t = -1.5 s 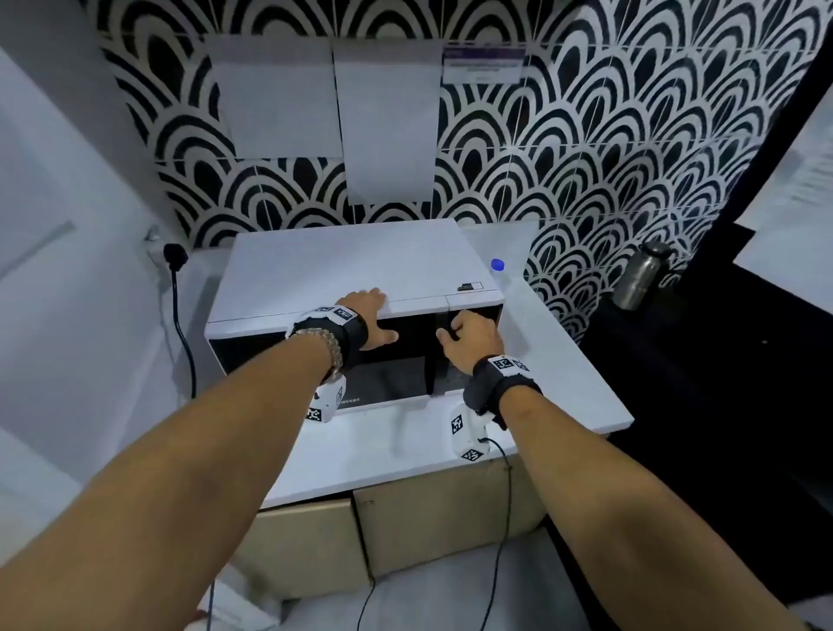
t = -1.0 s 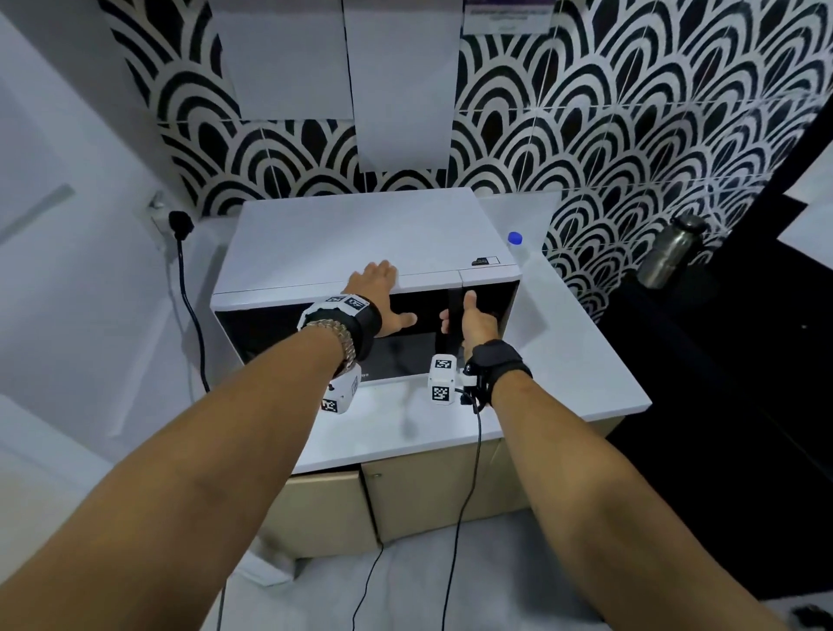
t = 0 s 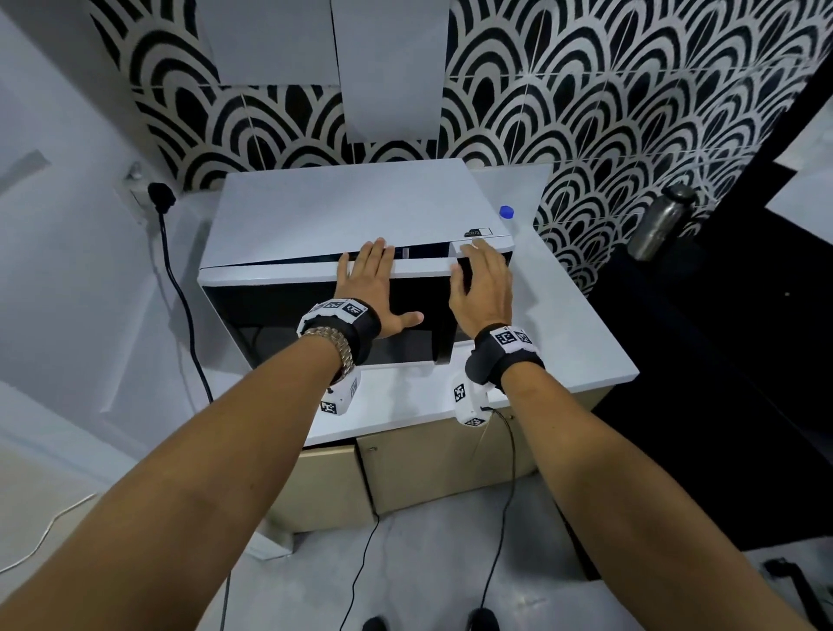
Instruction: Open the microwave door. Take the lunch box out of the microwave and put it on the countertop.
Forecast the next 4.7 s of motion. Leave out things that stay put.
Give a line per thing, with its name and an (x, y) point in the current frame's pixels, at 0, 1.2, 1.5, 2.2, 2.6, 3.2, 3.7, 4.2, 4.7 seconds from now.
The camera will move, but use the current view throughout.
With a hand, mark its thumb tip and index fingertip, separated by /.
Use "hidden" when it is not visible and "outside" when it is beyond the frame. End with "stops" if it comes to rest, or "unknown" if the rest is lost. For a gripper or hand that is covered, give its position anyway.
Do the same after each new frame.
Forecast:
microwave door: (333, 316) (338, 331) (306, 364) (217, 430) (189, 434) (178, 437) stops
left hand: (423, 314)/(390, 246) (471, 331)/(417, 320) (443, 379)/(380, 375) (309, 457)/(235, 454) (270, 470)/(212, 459) (333, 377)/(308, 360) (298, 297)/(285, 306) (302, 306)/(286, 311) (303, 310)/(296, 308)
right hand: (458, 267)/(462, 253) (469, 276)/(469, 242) (465, 275)/(464, 242) (385, 397)/(360, 369) (398, 414)/(376, 388) (379, 389)/(369, 364) (371, 338)/(368, 324) (345, 290)/(354, 286) (361, 310)/(362, 289)

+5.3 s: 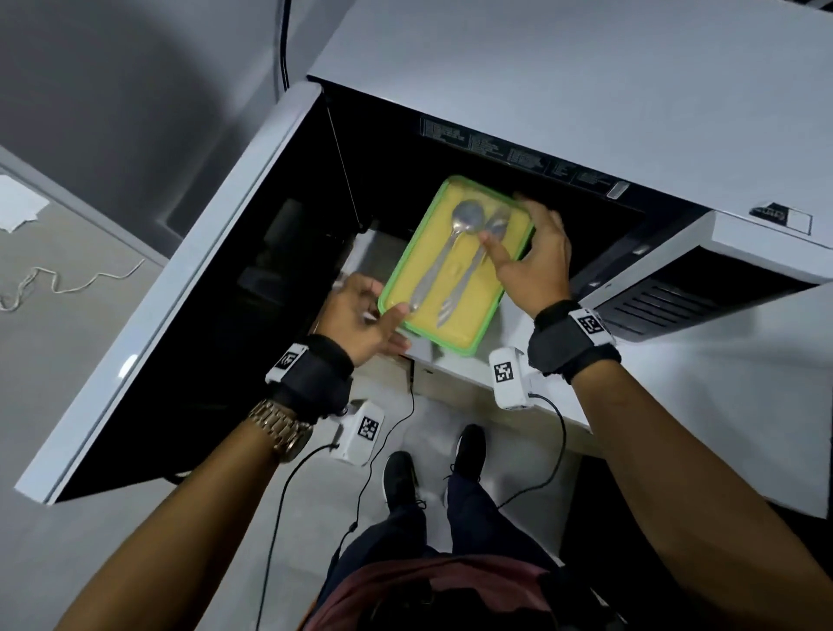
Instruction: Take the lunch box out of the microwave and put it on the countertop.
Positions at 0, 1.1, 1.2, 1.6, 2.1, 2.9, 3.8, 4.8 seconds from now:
green and yellow lunch box: (456, 264) (445, 329) (445, 329) (445, 328) (449, 335) (563, 441) (742, 388) (762, 295)
left hand: (407, 307)/(384, 297) (407, 360)/(388, 359) (397, 336)/(388, 341) (404, 305)/(406, 305) (409, 313)/(402, 313) (527, 407)/(514, 405) (713, 383)/(700, 376) (740, 297)/(712, 282)
right hand: (484, 237)/(512, 204) (474, 296)/(493, 271) (490, 299)/(506, 282) (490, 322)/(490, 326) (499, 330)/(495, 331) (616, 440)/(612, 441) (787, 371)/(780, 372) (809, 279)/(799, 282)

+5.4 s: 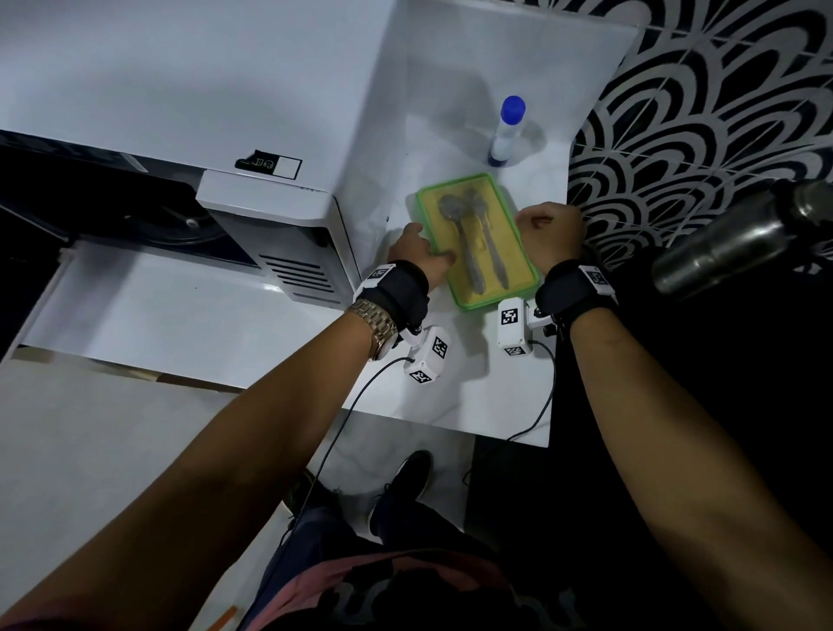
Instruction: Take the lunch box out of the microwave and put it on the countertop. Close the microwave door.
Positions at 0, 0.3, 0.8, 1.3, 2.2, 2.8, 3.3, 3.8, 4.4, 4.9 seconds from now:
microwave door: (18, 273) (18, 273) (18, 273) (18, 273) (117, 257) (177, 220) (177, 205) (195, 194) (235, 199) (238, 198)
left hand: (456, 252)/(421, 229) (451, 270)/(414, 237) (358, 360)/(340, 317) (25, 444)/(31, 411) outside outside (67, 338)/(50, 261) (132, 299)/(108, 203) (106, 197)/(96, 111) (92, 194)/(113, 132)
right hand: (524, 221)/(515, 225) (495, 251)/(487, 251) (398, 325)/(400, 318) (109, 387)/(112, 370) outside outside/(17, 401) (99, 361)/(140, 292) (148, 300)/(154, 232) (128, 207)/(183, 144) (131, 198)/(191, 144)

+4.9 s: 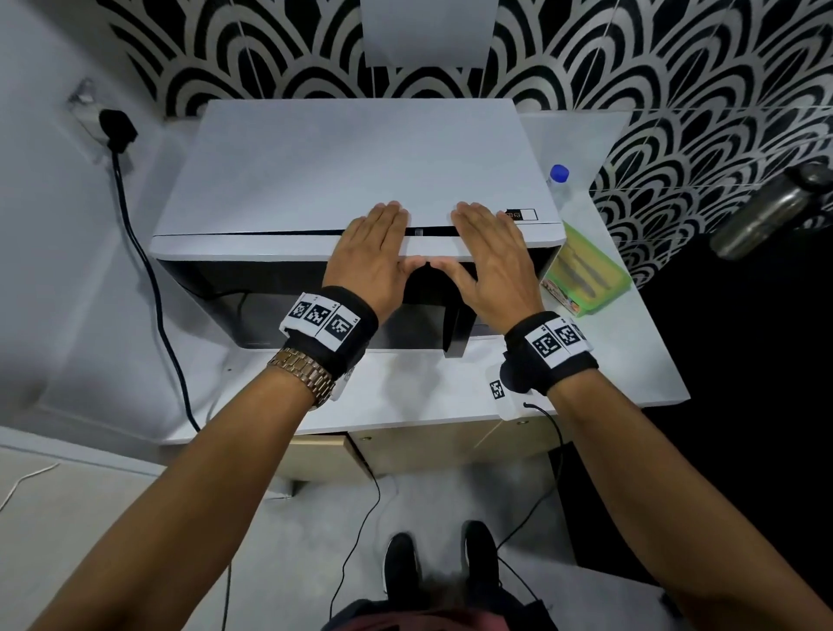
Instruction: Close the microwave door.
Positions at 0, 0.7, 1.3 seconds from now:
left hand: (421, 254)/(398, 219) (413, 249)/(401, 213) (420, 291)/(403, 206)

